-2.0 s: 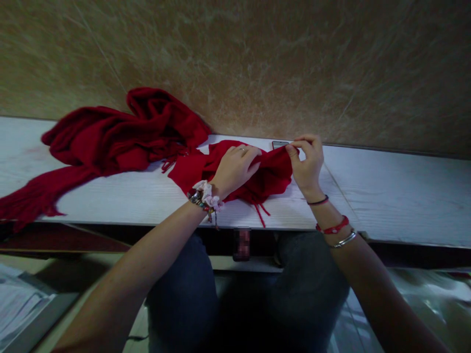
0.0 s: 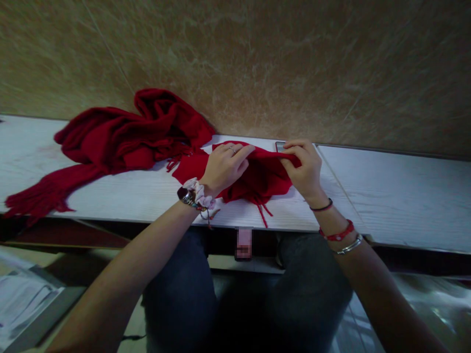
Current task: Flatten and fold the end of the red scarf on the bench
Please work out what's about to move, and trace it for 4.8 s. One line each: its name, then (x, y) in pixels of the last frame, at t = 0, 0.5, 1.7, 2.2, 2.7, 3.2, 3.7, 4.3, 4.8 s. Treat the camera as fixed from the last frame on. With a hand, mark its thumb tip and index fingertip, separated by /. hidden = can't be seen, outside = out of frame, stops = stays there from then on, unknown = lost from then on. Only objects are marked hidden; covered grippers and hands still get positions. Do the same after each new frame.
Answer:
left hand: (242, 158)/(254, 149) (247, 158)/(253, 156) (235, 150)/(240, 147) (227, 148)/(230, 144) (237, 148)/(238, 149) (249, 162)/(251, 159) (241, 156)/(246, 151) (248, 157)/(248, 156) (249, 160)/(251, 160)
right hand: (281, 157)/(279, 157) (277, 158)/(274, 158) (269, 166)/(266, 165) (290, 154)/(286, 152) (278, 155)/(276, 159) (278, 154)/(277, 157) (285, 153)/(281, 154) (281, 156)/(278, 157) (272, 163)/(268, 162)

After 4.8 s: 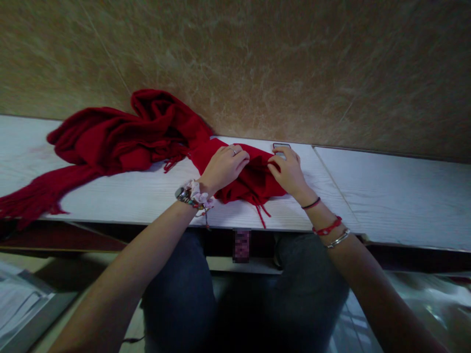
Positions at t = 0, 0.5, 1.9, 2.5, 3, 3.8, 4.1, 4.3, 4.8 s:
red fringed scarf: (252, 176) (255, 178) (253, 169) (225, 163) (265, 179) (266, 180) (264, 179) stops
left hand: (247, 161)/(249, 161) (248, 165)/(246, 158) (239, 159)/(247, 152) (269, 162)/(269, 156) (260, 158)/(265, 150) (262, 159)/(266, 146) (259, 159)/(267, 149) (261, 160)/(274, 153) (256, 161)/(262, 151)
right hand: (269, 164)/(266, 163) (287, 152)/(284, 154) (285, 150)/(285, 152) (284, 153)/(282, 154) (290, 148)/(290, 151) stops

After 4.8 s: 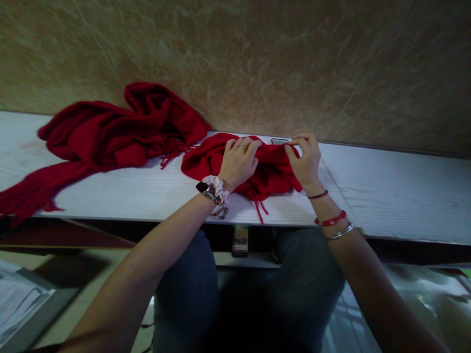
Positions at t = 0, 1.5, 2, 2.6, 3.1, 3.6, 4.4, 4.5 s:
red fringed scarf: (261, 173) (261, 168) (259, 168) (254, 169) (254, 170) (251, 169) stops
left hand: (254, 157)/(260, 146) (252, 156)/(254, 152) (253, 152)/(255, 140) (244, 151)/(248, 148) (246, 156)/(248, 154) (239, 143)/(241, 140) (237, 149)/(241, 143) (231, 146)/(236, 139)
right hand: (287, 145)/(287, 148) (296, 140)/(297, 143) (293, 142)/(292, 145) (288, 150)/(287, 137) (275, 156)/(268, 155) (288, 147)/(287, 144) (275, 150)/(274, 152) (282, 146)/(281, 148)

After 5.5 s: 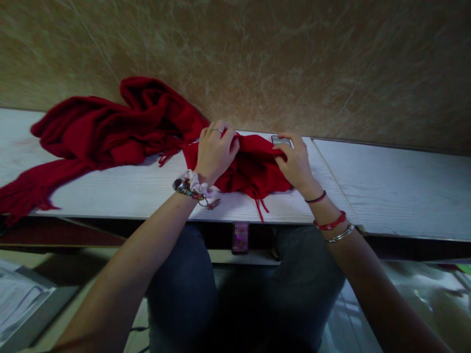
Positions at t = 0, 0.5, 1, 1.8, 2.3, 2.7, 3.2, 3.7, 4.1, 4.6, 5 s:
red fringed scarf: (249, 167) (251, 160) (248, 164) (248, 165) (258, 165) (255, 168) (268, 166) (265, 168) (268, 166) (267, 165) (258, 174)
left hand: (235, 140)/(236, 136) (218, 138)/(221, 133) (232, 132)/(233, 135) (234, 145)/(239, 142) (231, 143)/(235, 140) (240, 145)/(241, 144) (238, 141)/(238, 140) (246, 145)/(245, 145) (228, 141)/(230, 138) (220, 134)/(222, 133) (233, 145)/(235, 143)
right hand: (277, 153)/(271, 151) (300, 136)/(297, 138) (274, 163)/(261, 159) (267, 163)/(261, 155) (302, 136)/(297, 139) (264, 160)/(261, 156) (305, 133)/(300, 137) (271, 150)/(268, 150) (288, 137)/(288, 142) (293, 136)/(291, 140) (257, 164)/(256, 156)

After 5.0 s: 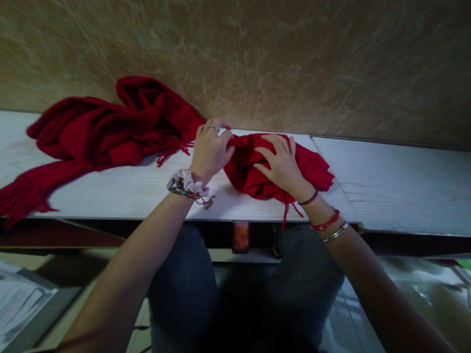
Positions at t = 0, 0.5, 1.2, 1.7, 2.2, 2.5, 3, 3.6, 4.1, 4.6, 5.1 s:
red fringed scarf: (258, 173) (268, 167) (269, 167) (256, 156) (249, 164) (253, 171) (257, 170) (249, 168) (247, 166) (248, 161) (244, 166)
left hand: (232, 144)/(234, 142) (225, 140)/(228, 139) (231, 144)/(234, 142) (206, 130)/(205, 127) (235, 141)/(235, 139) (253, 151)/(252, 153) (256, 156)/(254, 157) (238, 143)/(240, 142) (223, 134)/(222, 136) (214, 141)/(218, 140) (227, 143)/(231, 140)
right hand: (256, 163)/(255, 154) (284, 137)/(281, 141) (288, 135)/(287, 138) (305, 128)/(303, 132) (262, 157)/(262, 136) (265, 154)/(260, 142) (270, 149)/(265, 146) (273, 159)/(259, 137) (261, 151)/(255, 145) (288, 136)/(282, 135) (253, 175)/(248, 154)

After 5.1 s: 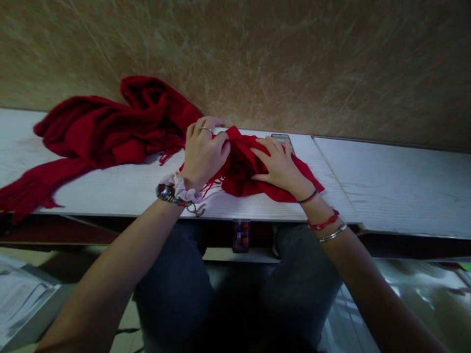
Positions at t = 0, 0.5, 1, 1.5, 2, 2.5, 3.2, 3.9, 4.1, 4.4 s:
red fringed scarf: (244, 165) (250, 165) (251, 164) (258, 165) (252, 163) (245, 165) (238, 146) (243, 167) (253, 168) (250, 168)
left hand: (228, 142)/(232, 139) (222, 144)/(224, 145) (237, 162)/(232, 153) (253, 172)/(254, 160) (226, 147)/(230, 139) (220, 136)/(228, 135) (168, 105)/(174, 95) (206, 138)/(207, 129) (242, 177)/(247, 150) (222, 167)/(237, 152)
right hand: (254, 174)/(249, 153) (279, 143)/(272, 139) (286, 143)/(279, 140) (286, 143)/(278, 142) (295, 144)/(289, 141) (264, 166)/(251, 160) (297, 129)/(291, 134) (273, 161)/(273, 155) (277, 163)/(277, 147) (286, 172)/(284, 163)

